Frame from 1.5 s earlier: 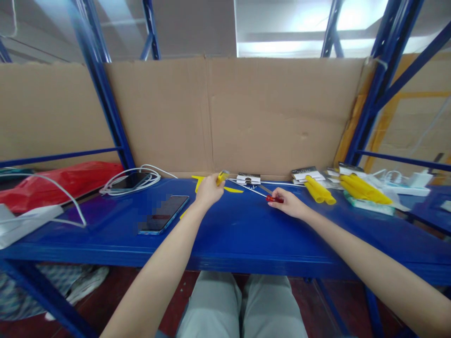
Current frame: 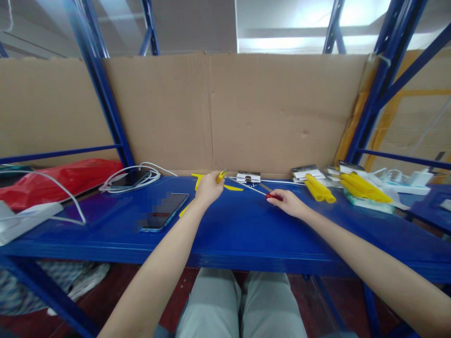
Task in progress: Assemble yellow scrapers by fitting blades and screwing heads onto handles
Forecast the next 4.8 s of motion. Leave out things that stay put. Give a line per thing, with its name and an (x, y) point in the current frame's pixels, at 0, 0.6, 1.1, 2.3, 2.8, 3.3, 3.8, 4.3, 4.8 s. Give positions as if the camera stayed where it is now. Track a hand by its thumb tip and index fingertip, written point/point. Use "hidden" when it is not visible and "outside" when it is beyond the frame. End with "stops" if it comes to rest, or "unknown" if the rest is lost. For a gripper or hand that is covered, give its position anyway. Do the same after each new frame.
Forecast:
yellow scraper with long handle: (220, 177) (220, 177) (220, 177) (219, 177) (219, 177) (220, 177) (222, 181) (226, 187) (229, 190)
left hand: (222, 179)/(224, 176) (222, 179)/(223, 176) (222, 179)/(223, 176) (223, 179)/(223, 178) (222, 178)/(223, 179) (223, 179)/(223, 178) (223, 183)/(225, 177) (225, 191)/(229, 182) (224, 195)/(228, 179)

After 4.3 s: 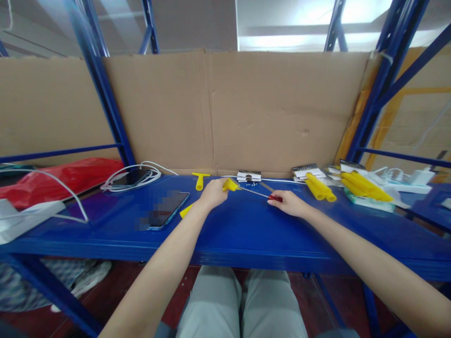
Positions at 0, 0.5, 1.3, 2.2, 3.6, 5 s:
yellow scraper with long handle: (227, 186) (230, 189) (232, 191) (235, 194) stops
red-handled screwdriver: (270, 197) (271, 198) (271, 199) (271, 199) (280, 196) (280, 196)
left hand: (225, 190)/(229, 181) (225, 193)/(229, 178) (227, 194)/(231, 181) (234, 200)/(235, 185) (236, 201)/(237, 189) (236, 203)/(239, 190)
right hand: (268, 200)/(269, 203) (268, 200)/(269, 203) (271, 201)/(269, 198) (269, 192)/(263, 189) (251, 188)/(248, 189) (244, 185)/(241, 188)

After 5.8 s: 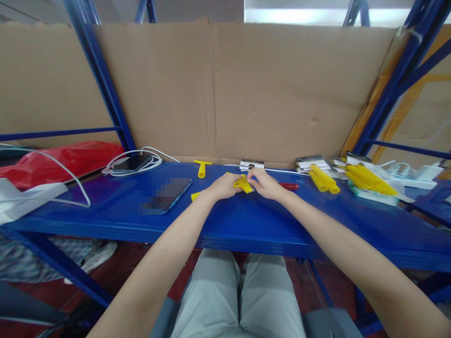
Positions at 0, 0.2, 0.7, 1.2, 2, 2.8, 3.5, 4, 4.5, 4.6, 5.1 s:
yellow scraper with long handle: (241, 184) (241, 184) (241, 184) (241, 184) (241, 183) (242, 181) (244, 179) (251, 178) (250, 178) (250, 178) (234, 181)
left hand: (240, 190)/(245, 178) (240, 189)/(246, 179) (241, 190)/(248, 179) (241, 189)/(247, 179) (241, 189)/(248, 181) (241, 186)/(247, 175) (242, 183)/(247, 173) (241, 188)/(254, 175) (240, 188)/(255, 179) (240, 187)/(256, 180) (244, 173)/(240, 154)
right hand: (249, 179)/(248, 182) (248, 181)/(248, 184) (256, 180)/(246, 186) (253, 182)/(246, 185) (254, 183)/(246, 187) (255, 180)/(246, 184) (250, 180)/(249, 171) (256, 177)/(255, 169) (256, 178)/(255, 171) (256, 177)/(256, 171) (269, 173)/(267, 168)

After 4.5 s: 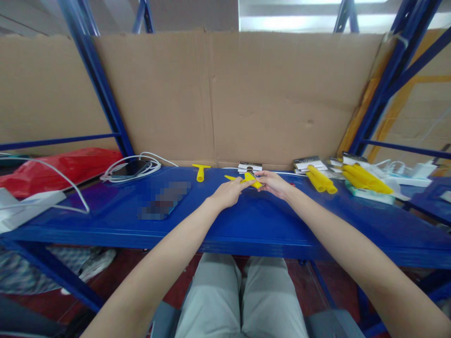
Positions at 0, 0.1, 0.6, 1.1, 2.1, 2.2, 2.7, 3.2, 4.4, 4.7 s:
yellow scraper with long handle: (249, 180) (249, 180) (233, 184) (233, 192) (234, 196) stops
left hand: (239, 190)/(254, 182) (239, 190)/(255, 182) (242, 176)/(238, 157) (242, 184)/(237, 168) (246, 189)/(242, 174) (246, 189)/(242, 174) (249, 190)/(245, 175) stops
right hand: (255, 180)/(254, 173) (255, 179)/(254, 173) (268, 175)/(265, 170) (264, 179)/(258, 177) (261, 177)/(259, 177) (262, 177)/(260, 177) (264, 179)/(262, 180) (264, 175)/(263, 179) (251, 173)/(249, 177) (250, 173)/(251, 178)

